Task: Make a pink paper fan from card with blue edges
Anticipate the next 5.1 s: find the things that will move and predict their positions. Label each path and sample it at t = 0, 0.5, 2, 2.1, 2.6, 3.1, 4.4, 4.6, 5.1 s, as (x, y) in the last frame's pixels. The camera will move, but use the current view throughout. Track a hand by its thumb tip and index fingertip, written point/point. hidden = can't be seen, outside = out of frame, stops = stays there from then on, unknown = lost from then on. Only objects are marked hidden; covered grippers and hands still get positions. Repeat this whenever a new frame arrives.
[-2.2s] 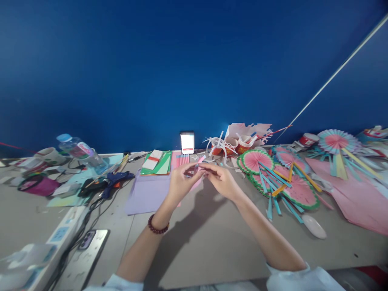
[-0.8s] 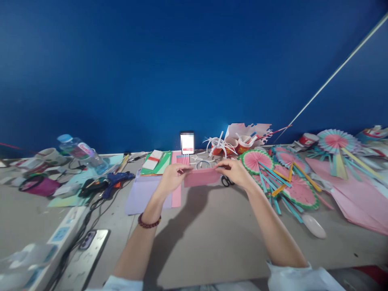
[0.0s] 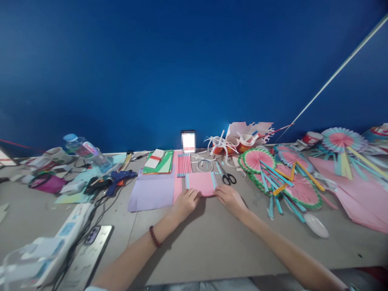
pink card with blue edges: (201, 184) (201, 185) (203, 181) (209, 182) (208, 191) (205, 189) (208, 193) (208, 193) (205, 195)
left hand: (197, 197)/(201, 195) (195, 193)/(199, 195) (207, 187)/(211, 185) (208, 184)/(213, 181) (208, 170)/(211, 164) (207, 170)/(210, 166) (206, 170)/(208, 172) stops
right hand: (216, 194)/(212, 196) (217, 190)/(213, 192) (217, 187)/(213, 182) (217, 184)/(213, 178) (213, 166)/(212, 155) (209, 166)/(208, 163) (208, 169)/(209, 169) stops

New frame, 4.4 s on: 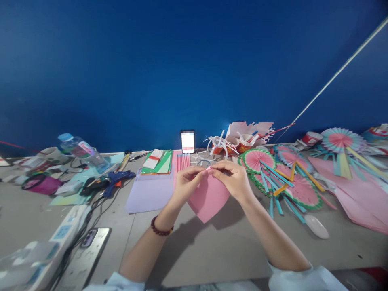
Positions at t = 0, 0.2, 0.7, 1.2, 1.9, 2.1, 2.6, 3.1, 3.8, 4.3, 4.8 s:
pink card with blue edges: (209, 195) (208, 195) (206, 198) (207, 196) (205, 190) (204, 188) (205, 188) (203, 188) (206, 192) stops
left hand: (207, 171)/(208, 173) (207, 172)/(209, 172) (206, 171)/(209, 174) (208, 173)/(210, 173) (206, 173)/(208, 173) (205, 173)/(208, 173) (206, 176)/(210, 173) (203, 175)/(206, 175) stops

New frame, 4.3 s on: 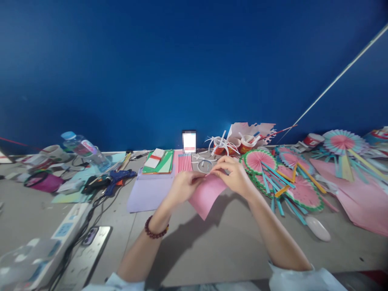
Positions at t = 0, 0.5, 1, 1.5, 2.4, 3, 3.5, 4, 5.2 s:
pink card with blue edges: (207, 192) (206, 191) (206, 187) (206, 189) (208, 181) (208, 184) (213, 190) (210, 189) (204, 189)
left hand: (202, 179)/(210, 178) (205, 178)/(209, 180) (203, 178)/(205, 182) (201, 178)/(206, 181) (200, 176)/(202, 178) (203, 177)/(207, 174) (201, 174)/(204, 170) (201, 175)/(201, 171) (201, 172)/(203, 167)

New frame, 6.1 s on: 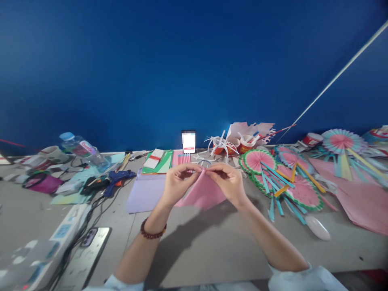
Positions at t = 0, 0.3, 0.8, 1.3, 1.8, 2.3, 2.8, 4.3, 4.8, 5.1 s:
pink card with blue edges: (203, 191) (209, 203) (201, 202) (199, 200) (201, 194) (197, 190) (197, 192) (188, 186) (192, 185) (194, 186)
left hand: (201, 172)/(201, 172) (202, 172)/(199, 171) (204, 174)/(200, 172) (204, 176)/(200, 172) (202, 179)/(201, 165) (198, 175)/(199, 167) (199, 173)/(199, 171) (180, 160)/(178, 166) (181, 163)/(177, 168) (183, 165)/(180, 170)
right hand: (207, 172)/(206, 171) (206, 174)/(205, 173) (204, 176)/(207, 174) (202, 179)/(206, 177) (204, 178)/(206, 176) (201, 180)/(201, 176) (201, 177)/(199, 180) (207, 178)/(203, 174) (210, 176)/(208, 169) (212, 178)/(208, 168)

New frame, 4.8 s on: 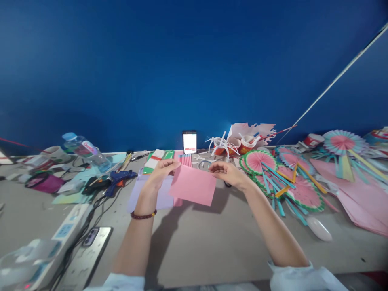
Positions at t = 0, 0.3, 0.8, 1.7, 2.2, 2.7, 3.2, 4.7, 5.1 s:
pink card with blue edges: (193, 185) (195, 187) (194, 186) (196, 186) (197, 186) (197, 187) (203, 180) (202, 178) (204, 175)
left hand: (182, 164)/(179, 168) (184, 166)/(181, 170) (184, 163)/(178, 169) (193, 174)/(191, 175) (191, 173)/(192, 167) (189, 170)/(192, 168) (200, 168)/(201, 168) (196, 172)/(196, 175) (194, 182)/(198, 183)
right hand: (211, 176)/(209, 169) (214, 178)/(210, 168) (211, 176)/(210, 171) (214, 176)/(209, 174) (216, 176)/(211, 174) (215, 176)/(211, 174) (212, 172)/(210, 167) (216, 171)/(214, 172) (215, 180)/(210, 182)

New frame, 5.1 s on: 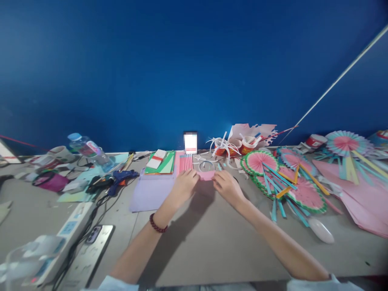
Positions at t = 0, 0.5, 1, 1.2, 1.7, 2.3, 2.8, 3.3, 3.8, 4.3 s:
pink card with blue edges: (205, 175) (200, 185) (201, 184) (200, 185) (200, 184) (201, 184) (202, 183) (206, 179) (202, 194) (203, 195)
left hand: (194, 182)/(199, 183) (202, 198)/(204, 198) (202, 190)/(204, 192) (201, 190)/(204, 192) (203, 195)/(204, 193) (203, 194)/(204, 195) (201, 188)/(202, 189) (213, 179)/(210, 173) (209, 175)/(211, 178) (209, 176)/(212, 179)
right hand: (216, 180)/(211, 182) (216, 194)/(211, 198) (216, 189)/(212, 191) (215, 189)/(213, 190) (215, 189)/(213, 191) (215, 189)/(213, 192) (214, 186)/(212, 186) (215, 173)/(215, 171) (212, 177)/(210, 173) (212, 176)/(211, 175)

